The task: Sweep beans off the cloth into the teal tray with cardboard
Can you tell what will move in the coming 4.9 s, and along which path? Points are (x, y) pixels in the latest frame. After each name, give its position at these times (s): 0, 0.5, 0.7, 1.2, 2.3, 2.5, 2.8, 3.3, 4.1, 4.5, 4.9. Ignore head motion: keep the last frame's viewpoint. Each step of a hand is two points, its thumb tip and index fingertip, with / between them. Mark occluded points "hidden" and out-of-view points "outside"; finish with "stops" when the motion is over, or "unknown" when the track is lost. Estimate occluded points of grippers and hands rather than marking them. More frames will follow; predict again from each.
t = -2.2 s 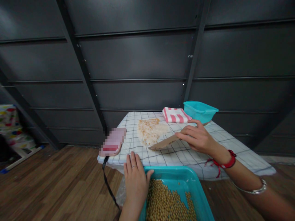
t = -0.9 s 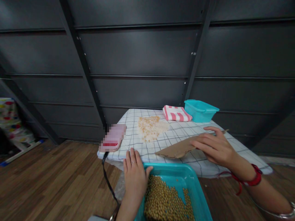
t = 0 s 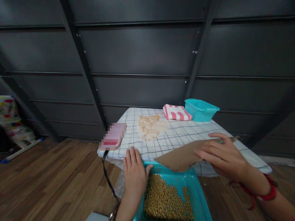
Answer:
brown cardboard piece: (190, 154) (193, 157) (188, 150) (187, 135) (177, 127) (175, 131) (178, 131) (178, 132) (181, 136) (182, 138) (184, 139)
right hand: (207, 152)/(196, 155) (213, 157)/(200, 159) (200, 150)/(189, 151) (197, 135)/(185, 134) (186, 126)/(177, 127) (185, 127)/(177, 129) (189, 128)/(181, 130) (188, 130)/(180, 132) (192, 135)/(185, 137) (195, 136)/(187, 138) (195, 138)/(188, 140)

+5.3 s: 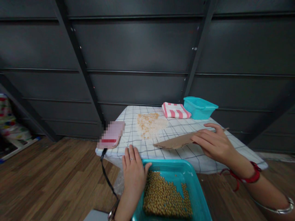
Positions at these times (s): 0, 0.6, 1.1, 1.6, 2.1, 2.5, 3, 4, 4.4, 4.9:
brown cardboard piece: (185, 139) (186, 139) (191, 138) (194, 139) (197, 142) (198, 144) (196, 149) (196, 137) (195, 141) (195, 141)
right hand: (199, 138)/(190, 141) (198, 138)/(190, 140) (208, 137)/(198, 140) (208, 137)/(198, 140) (211, 139)/(201, 142) (212, 141)/(203, 144) (213, 146)/(202, 151) (206, 135)/(197, 136) (209, 139)/(200, 142) (208, 139)/(199, 142)

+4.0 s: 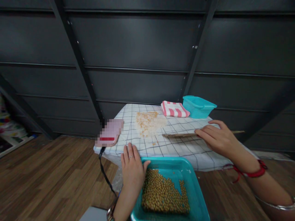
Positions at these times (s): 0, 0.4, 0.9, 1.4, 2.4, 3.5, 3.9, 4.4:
brown cardboard piece: (195, 135) (194, 139) (194, 139) (186, 138) (199, 163) (160, 116) (162, 110) (169, 112)
right hand: (205, 133)/(196, 134) (208, 137)/(199, 139) (207, 137)/(198, 139) (198, 138)/(190, 140) (223, 163)/(210, 166) (162, 113)/(157, 113) (164, 112)/(158, 113) (176, 111)/(167, 110)

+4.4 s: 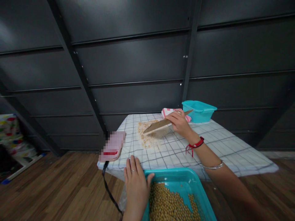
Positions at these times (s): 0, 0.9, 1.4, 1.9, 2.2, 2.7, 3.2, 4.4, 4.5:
brown cardboard piece: (165, 122) (158, 128) (158, 126) (162, 127) (161, 130) (162, 130) (161, 132) (166, 144) (167, 144)
right hand: (171, 120)/(163, 120) (162, 127)/(155, 129) (166, 124)/(159, 126) (170, 121)/(164, 123) (167, 125)/(161, 127) (169, 127)/(160, 128) (166, 129)/(157, 131) (176, 138)/(167, 141) (178, 138)/(169, 141)

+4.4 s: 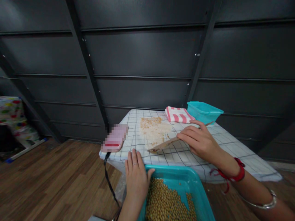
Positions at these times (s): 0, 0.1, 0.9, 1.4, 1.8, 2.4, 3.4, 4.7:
brown cardboard piece: (175, 140) (176, 140) (176, 142) (178, 146) (176, 145) (179, 147) (186, 153) (198, 151)
right hand: (187, 136)/(177, 138) (188, 136)/(178, 138) (188, 139)/(179, 141) (192, 144)/(182, 145) (188, 142)/(178, 144) (192, 145)/(183, 147) (198, 153)/(190, 157) (213, 151)/(201, 153)

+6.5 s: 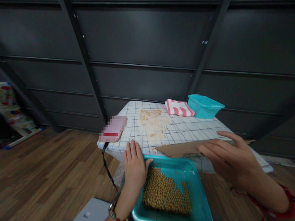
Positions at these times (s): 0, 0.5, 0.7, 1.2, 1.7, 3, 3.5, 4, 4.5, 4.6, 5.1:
brown cardboard piece: (196, 148) (193, 148) (193, 150) (195, 152) (199, 143) (203, 146) (203, 152) (207, 149) (204, 149) (202, 149) (201, 143)
right hand: (213, 150)/(200, 152) (208, 151)/(194, 153) (211, 154)/(196, 155) (216, 155)/(202, 158) (218, 141)/(204, 143) (222, 144)/(209, 148) (228, 156)/(213, 156) (232, 150)/(218, 150) (224, 151)/(210, 153) (223, 151)/(209, 154) (218, 144)/(205, 145)

